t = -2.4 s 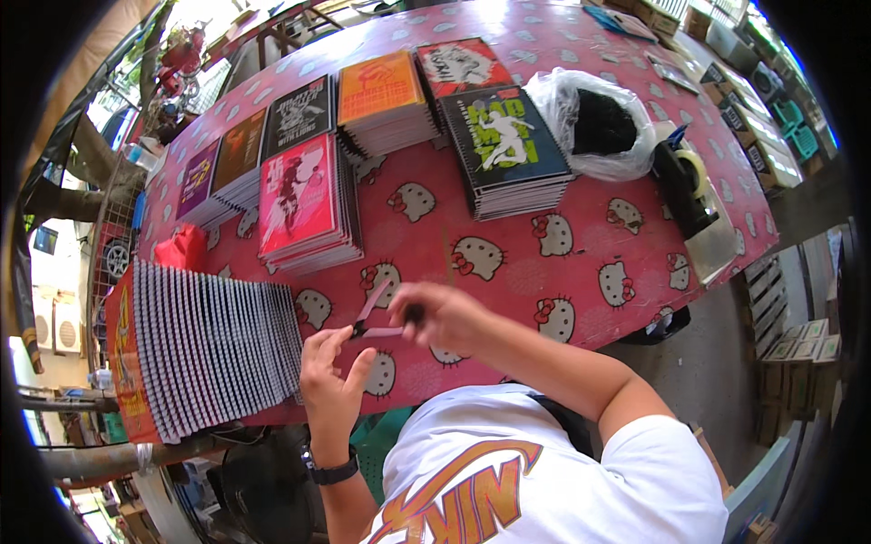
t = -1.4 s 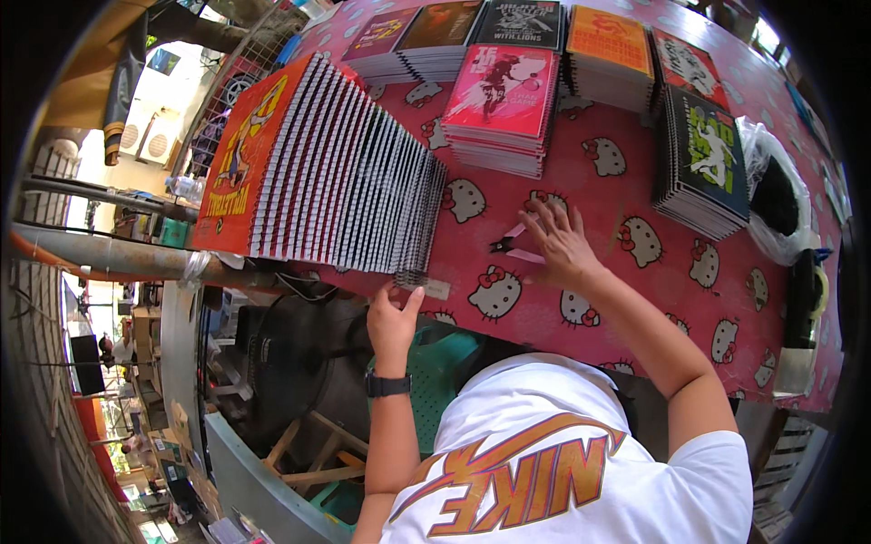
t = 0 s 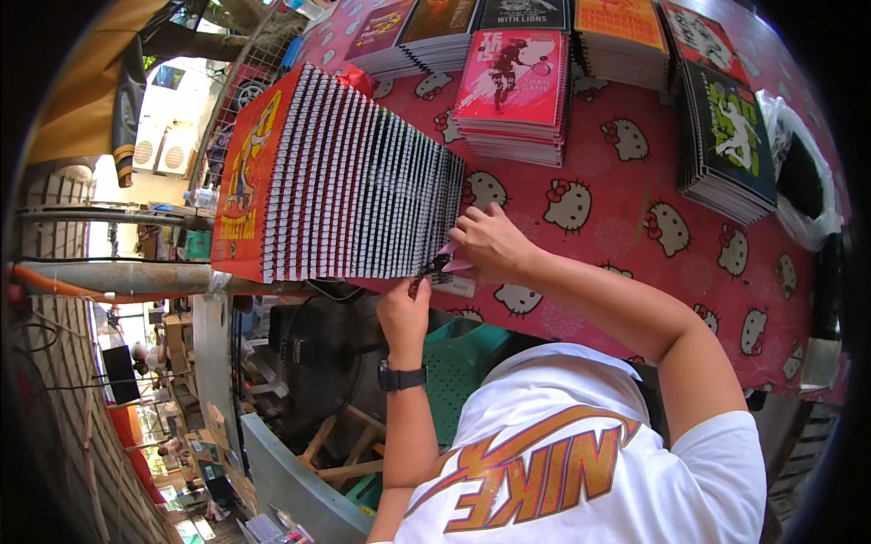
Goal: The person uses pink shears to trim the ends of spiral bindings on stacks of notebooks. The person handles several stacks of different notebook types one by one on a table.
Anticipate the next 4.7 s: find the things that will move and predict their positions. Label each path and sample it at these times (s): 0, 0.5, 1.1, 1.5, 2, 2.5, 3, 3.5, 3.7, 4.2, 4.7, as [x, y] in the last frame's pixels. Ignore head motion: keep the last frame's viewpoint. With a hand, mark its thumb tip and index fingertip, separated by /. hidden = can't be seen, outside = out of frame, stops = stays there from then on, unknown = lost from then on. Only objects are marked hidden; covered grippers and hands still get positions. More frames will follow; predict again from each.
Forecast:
pink-handled shears: [446, 260] [451, 258] [456, 256] [458, 259] [461, 257] [467, 253] [463, 262] [510, 230] [516, 226] stops
clump of black spiral offcuts: hidden hidden hidden hidden hidden hidden [431, 278] [433, 281] [431, 285] [563, 286] hidden
left hand: [428, 278]/[420, 282] [430, 278]/[419, 281] [429, 276]/[420, 281] [436, 273]/[427, 279] [437, 274]/[428, 280] [437, 275]/[426, 278] [437, 271]/[431, 289] [440, 275]/[451, 291] [449, 279]/[455, 293] [556, 271]/[551, 264] [496, 280]/[494, 273]
right hand: [464, 267]/[463, 240] [461, 269]/[465, 241] [461, 272]/[471, 245] [468, 272]/[474, 243] [474, 268]/[476, 238] [477, 267]/[482, 241] [471, 273]/[479, 255] [514, 241]/[516, 213] [491, 267]/[495, 238] [554, 244]/[537, 259] unknown

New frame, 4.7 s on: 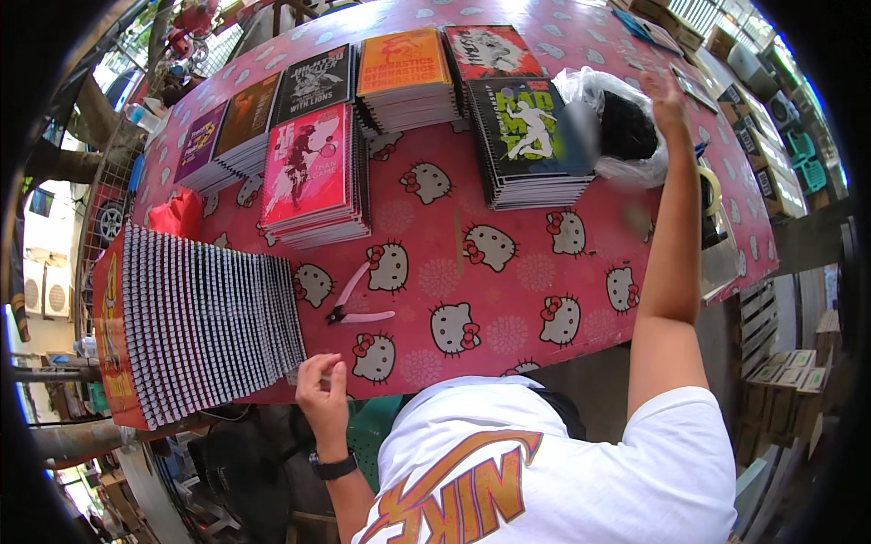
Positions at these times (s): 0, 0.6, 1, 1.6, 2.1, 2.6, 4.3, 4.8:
pink-handled shears: [352, 305] [352, 305] [344, 329] [313, 352] stops
left hand: [339, 365]/[336, 360] [304, 377]/[294, 385] [308, 368]/[300, 375] [308, 370]/[300, 372] [306, 370]/[300, 372] [307, 371]/[301, 374] [309, 371]/[307, 372] [313, 366]/[308, 370]
right hand: [655, 73]/[660, 75] [385, 321]/[353, 273] [364, 339]/[350, 316] [332, 355]/[318, 332] [331, 356]/[329, 335] [332, 349]/[321, 329] [334, 357]/[339, 343] [329, 354]/[335, 340]

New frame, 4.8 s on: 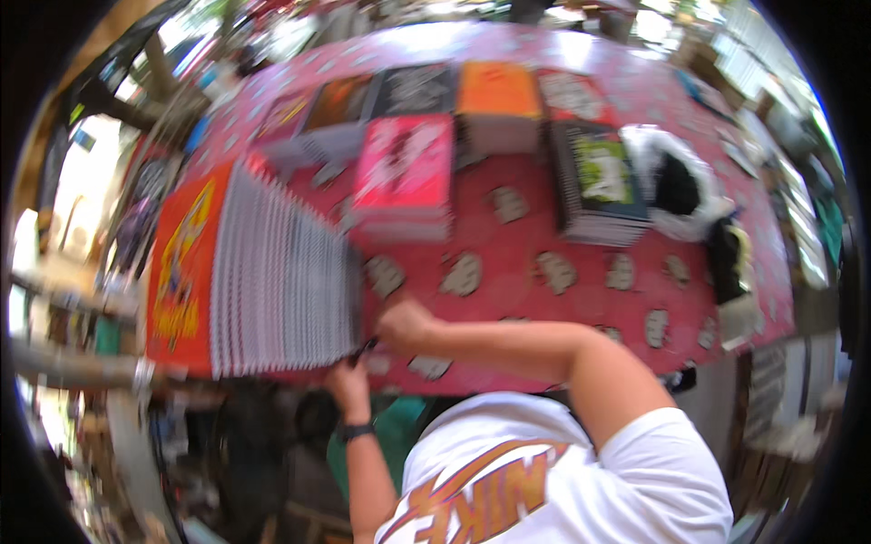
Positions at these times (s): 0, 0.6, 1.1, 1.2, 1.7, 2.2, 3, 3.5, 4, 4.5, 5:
pink-handled shears: [373, 341] [375, 349] [438, 323] [440, 323] [440, 323] [440, 323] [440, 323] [440, 323] [440, 323] [439, 301] [370, 251]
left hand: [363, 354]/[355, 358] [349, 350]/[351, 357] [344, 344]/[353, 352] [346, 336]/[354, 345] [334, 331]/[344, 341] [328, 339]/[328, 359] [363, 357]/[372, 359] [642, 319]/[644, 282] [284, 409]/[269, 394] [283, 360]/[295, 338] [291, 359]/[293, 338]
right hand: [384, 346]/[393, 333] [384, 354]/[392, 343] [457, 349]/[438, 309] [492, 354]/[473, 315] [595, 344]/[589, 325] [599, 345]/[594, 329] [607, 348]/[599, 329] [656, 256]/[644, 267] [522, 297]/[506, 274] [456, 314]/[448, 289] [366, 257]/[365, 240]

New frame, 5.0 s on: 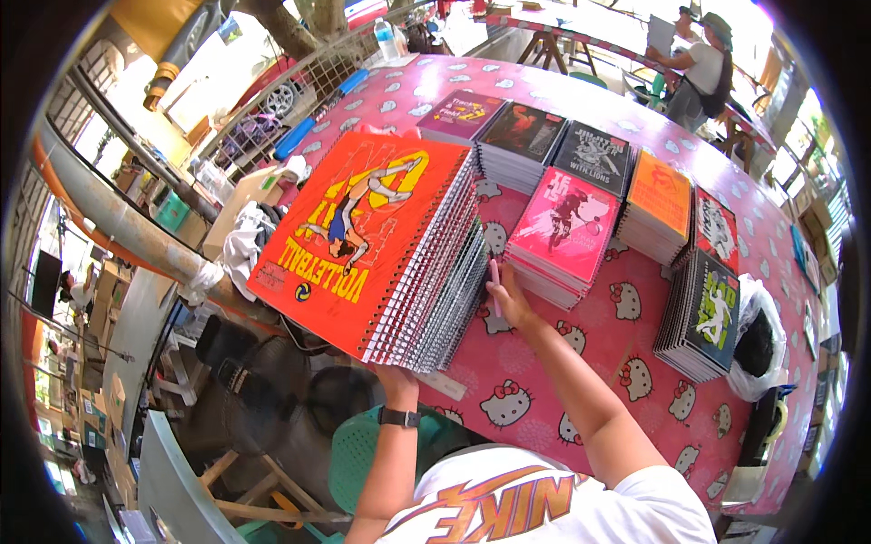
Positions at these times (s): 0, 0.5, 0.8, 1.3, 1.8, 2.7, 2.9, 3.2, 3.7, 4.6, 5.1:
pink-handled shears: [494, 279] [495, 276] [492, 276] [519, 301] [382, 355] [390, 359] stops
tall stack of orange volleyball notebooks: [381, 252] [382, 241] [381, 243] [399, 240] stops
left hand: [372, 338]/[381, 319] [365, 331]/[380, 315] [384, 341]/[393, 322] [326, 334]/[325, 319] [353, 285]/[340, 274] [359, 307]/[327, 263] [361, 312]/[324, 251] [357, 314]/[323, 257] [357, 310]/[326, 257] [349, 311]/[321, 255] [353, 313]/[329, 239]
right hand: [487, 283]/[492, 266] [484, 279]/[489, 268] [485, 280]/[490, 270] [511, 323]/[517, 290] [413, 372]/[381, 333] [406, 388]/[389, 338] [416, 382]/[398, 342] [409, 397]/[389, 350] [412, 388]/[386, 355] [411, 382]/[396, 342] [412, 384]/[401, 342]

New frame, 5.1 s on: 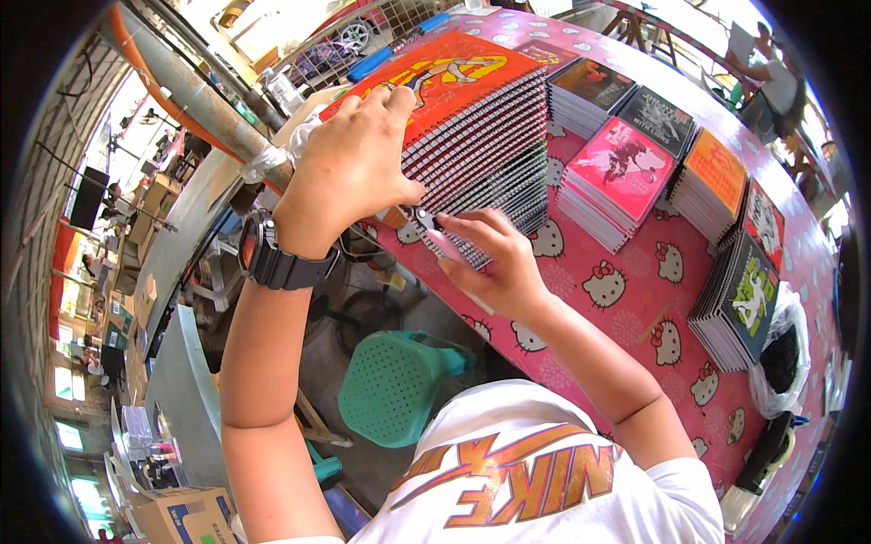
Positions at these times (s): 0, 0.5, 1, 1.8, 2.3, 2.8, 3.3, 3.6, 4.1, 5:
pink-handled shears: [435, 234] [437, 238] [438, 239] [445, 245] [451, 253] [483, 289] [478, 278] [473, 238] [469, 246] [475, 255]
left hand: [410, 175]/[402, 104] [412, 184]/[405, 100] [409, 187]/[405, 101] [412, 191]/[406, 103] [416, 192]/[407, 105] [427, 277]/[426, 264] [427, 281]/[425, 259] [367, 194]/[338, 130] [390, 196]/[391, 138] [385, 199]/[393, 139]
right hand: [450, 261]/[450, 211] [452, 268]/[447, 221] [446, 264]/[436, 237] [456, 270]/[451, 232] [454, 265]/[443, 254] [511, 266]/[470, 276] [474, 311]/[475, 266] [476, 267]/[477, 218] [473, 270]/[471, 222] [486, 260]/[464, 248]

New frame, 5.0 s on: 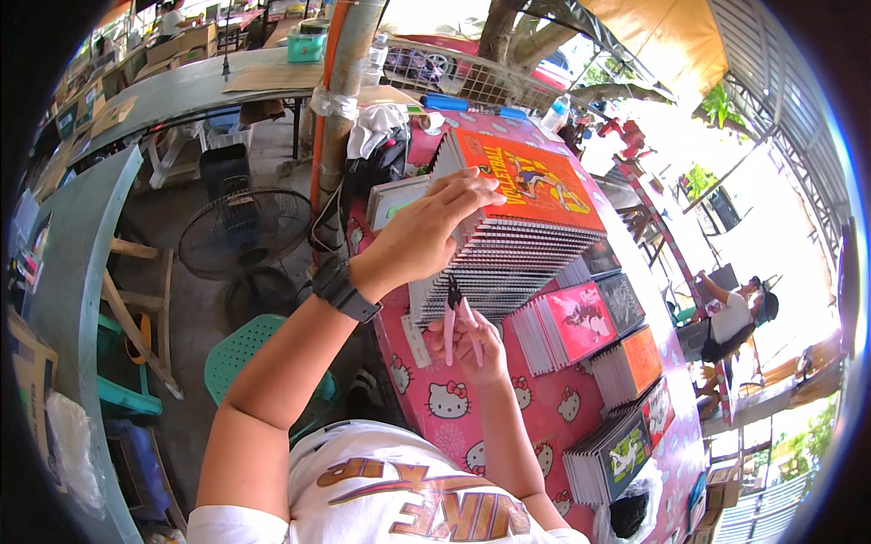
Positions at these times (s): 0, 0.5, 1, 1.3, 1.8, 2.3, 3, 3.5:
pink-handled shears: [456, 316] [449, 317] [448, 319] [445, 317] [446, 322] [448, 326] [441, 325] [436, 329]
right hand: [466, 324]/[447, 304] [441, 333]/[457, 304] [460, 332]/[438, 315] [435, 335]/[459, 300] [435, 336]/[449, 310] [442, 335]/[448, 314] [435, 339]/[452, 312] [430, 345]/[448, 314]

